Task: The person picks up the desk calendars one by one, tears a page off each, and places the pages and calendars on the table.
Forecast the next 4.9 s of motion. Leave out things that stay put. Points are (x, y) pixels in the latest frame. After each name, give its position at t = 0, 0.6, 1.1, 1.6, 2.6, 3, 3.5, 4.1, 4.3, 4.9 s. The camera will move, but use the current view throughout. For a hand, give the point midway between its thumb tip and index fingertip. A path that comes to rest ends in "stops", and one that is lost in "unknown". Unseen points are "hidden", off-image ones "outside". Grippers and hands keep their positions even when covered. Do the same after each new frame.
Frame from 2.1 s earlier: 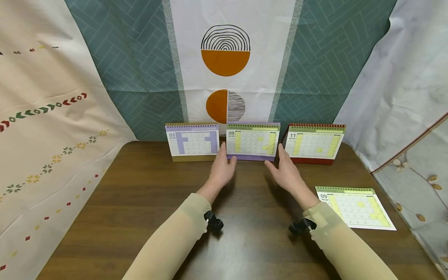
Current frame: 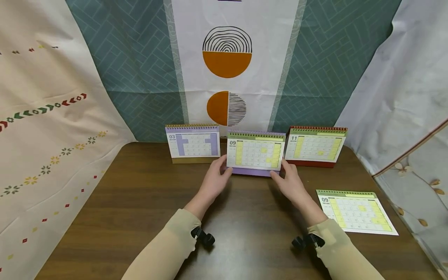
green and yellow September calendar page: (255, 152) (255, 153) (251, 150) (250, 147) stops
right hand: (272, 164) (273, 165) (273, 163) (275, 160) (275, 157) (277, 158) (276, 158) (276, 155) stops

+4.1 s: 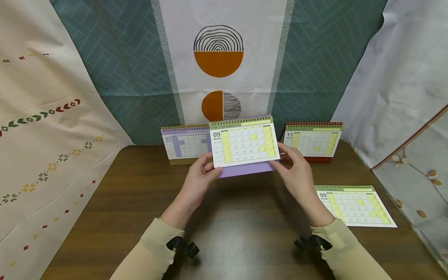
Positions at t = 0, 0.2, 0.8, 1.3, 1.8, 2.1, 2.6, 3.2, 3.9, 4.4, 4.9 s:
right hand: (271, 153) (272, 153) (273, 152) (272, 152) (272, 151) (273, 151) (272, 152) (271, 155) (268, 156) (255, 157) (243, 158)

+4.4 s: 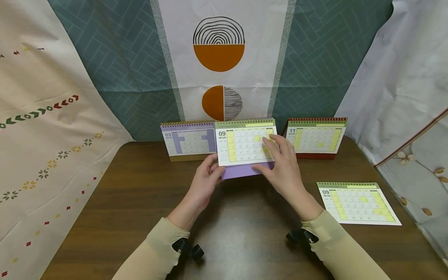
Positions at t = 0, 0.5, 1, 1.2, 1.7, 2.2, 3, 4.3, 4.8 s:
green and yellow September calendar page: (247, 143) (246, 144) (246, 143) (246, 143) (245, 140) (246, 136) (243, 134) (246, 135) (256, 135)
right hand: (257, 154) (244, 155) (243, 156) (243, 158) (245, 155) (247, 145) (243, 143) (253, 135) (262, 127)

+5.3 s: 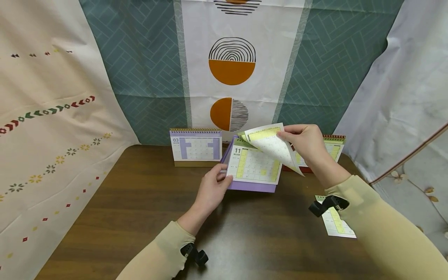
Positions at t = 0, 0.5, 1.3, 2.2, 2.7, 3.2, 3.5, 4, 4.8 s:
desk calendar with purple base: (253, 165) (253, 165) (257, 165) (255, 163) (260, 162) (238, 159) (240, 158) (247, 155) (251, 154)
green and yellow September calendar page: (271, 143) (280, 135) (299, 133) (319, 129) (326, 127) (361, 125) (360, 141) (368, 164) (338, 190)
left hand: (231, 173) (230, 174) (231, 173) (228, 173) (233, 173) (213, 172) (213, 169) (221, 165) (226, 164)
right hand: (277, 132) (287, 122) (312, 115) (337, 112) (345, 110) (381, 112) (385, 119) (373, 146) (348, 188)

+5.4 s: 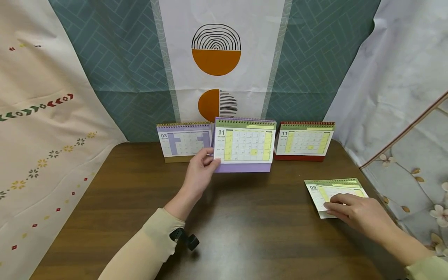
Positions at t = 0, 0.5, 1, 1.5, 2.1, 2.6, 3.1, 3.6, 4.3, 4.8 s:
green and yellow September calendar page: (337, 193) (340, 198) (341, 200) (341, 201) (344, 206) stops
right hand: (328, 211) (326, 217) (327, 218) (314, 212) (284, 175) (272, 163) (267, 161) stops

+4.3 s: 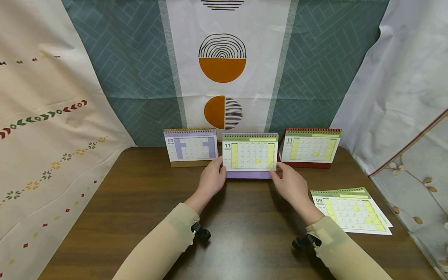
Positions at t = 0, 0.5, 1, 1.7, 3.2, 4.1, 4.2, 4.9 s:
left hand: (222, 161) (223, 161) (226, 162) (228, 160) (223, 161) (208, 164) (207, 163) (186, 159)
right hand: (271, 167) (270, 168) (270, 167) (268, 162) (270, 162) (248, 162) (246, 162) (225, 162)

